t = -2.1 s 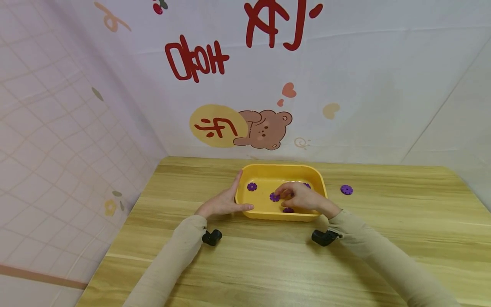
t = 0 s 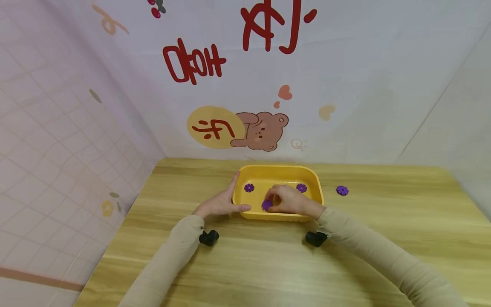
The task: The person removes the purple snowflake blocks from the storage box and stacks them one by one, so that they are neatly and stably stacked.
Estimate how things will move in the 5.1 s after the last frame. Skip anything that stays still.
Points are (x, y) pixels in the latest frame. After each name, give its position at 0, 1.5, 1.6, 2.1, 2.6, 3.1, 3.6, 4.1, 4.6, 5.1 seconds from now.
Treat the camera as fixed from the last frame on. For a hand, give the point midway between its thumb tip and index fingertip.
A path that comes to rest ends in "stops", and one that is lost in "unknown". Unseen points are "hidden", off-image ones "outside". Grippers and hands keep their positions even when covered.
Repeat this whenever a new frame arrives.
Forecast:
purple snowflake block: (267, 205) (296, 186) (300, 184) (323, 180) (335, 182) (342, 186) stops
right hand: (267, 208) (299, 189) (303, 187) (325, 182) (338, 183) (343, 188) stops

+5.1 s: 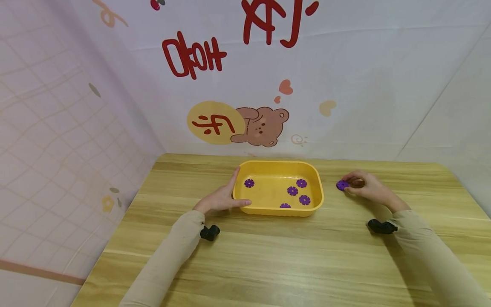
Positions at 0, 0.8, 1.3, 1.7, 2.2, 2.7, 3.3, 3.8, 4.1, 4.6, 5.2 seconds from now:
purple snowflake block: (285, 206) (285, 206) (285, 206) (285, 206) (285, 206) (285, 206) (281, 206) (275, 205) stops
right hand: (346, 186) (344, 177) (326, 174) (310, 182) (293, 196) (294, 205) (289, 211) (283, 207) (277, 205) stops

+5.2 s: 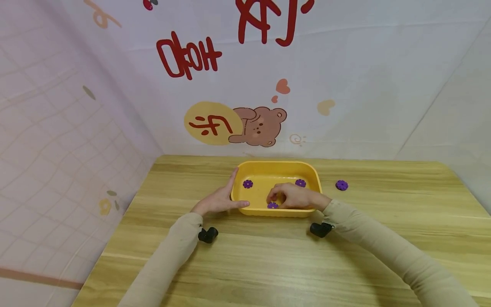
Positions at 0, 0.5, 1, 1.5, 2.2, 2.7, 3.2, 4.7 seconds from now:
purple snowflake block: (272, 206) (272, 205) (272, 205) (277, 206) (276, 204) (274, 200) (276, 193) (330, 168)
right hand: (273, 208) (271, 209) (270, 210) (270, 209) (273, 209) (273, 205) (275, 197) (329, 172)

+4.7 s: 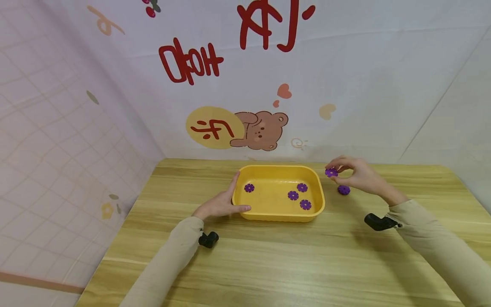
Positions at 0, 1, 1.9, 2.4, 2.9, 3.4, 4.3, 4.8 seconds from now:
purple snowflake block: (331, 172) (346, 185) (345, 187) stops
right hand: (331, 176) (346, 187) (345, 189) (346, 188) (338, 181) (323, 178) (298, 183) (290, 187)

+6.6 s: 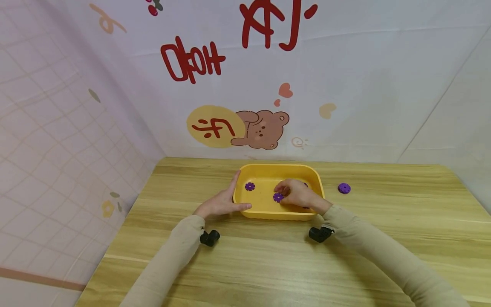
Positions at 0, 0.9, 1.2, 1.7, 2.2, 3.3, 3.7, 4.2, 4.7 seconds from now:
purple snowflake block: (278, 197) (271, 192) (272, 190) (278, 190) (292, 186) (322, 180) (335, 181) (345, 184) (344, 185)
right hand: (279, 199) (273, 196) (273, 194) (280, 193) (294, 189) (324, 183) (339, 183) (349, 187) (348, 189)

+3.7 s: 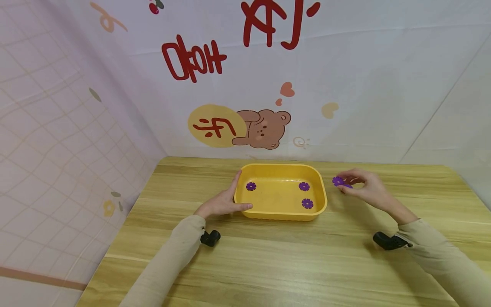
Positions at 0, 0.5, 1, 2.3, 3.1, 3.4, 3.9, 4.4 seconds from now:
purple snowflake block: (338, 181) (347, 184) stops
right hand: (341, 184) (351, 187) (350, 189) (345, 178) (320, 178) (310, 182) (300, 186) (291, 193)

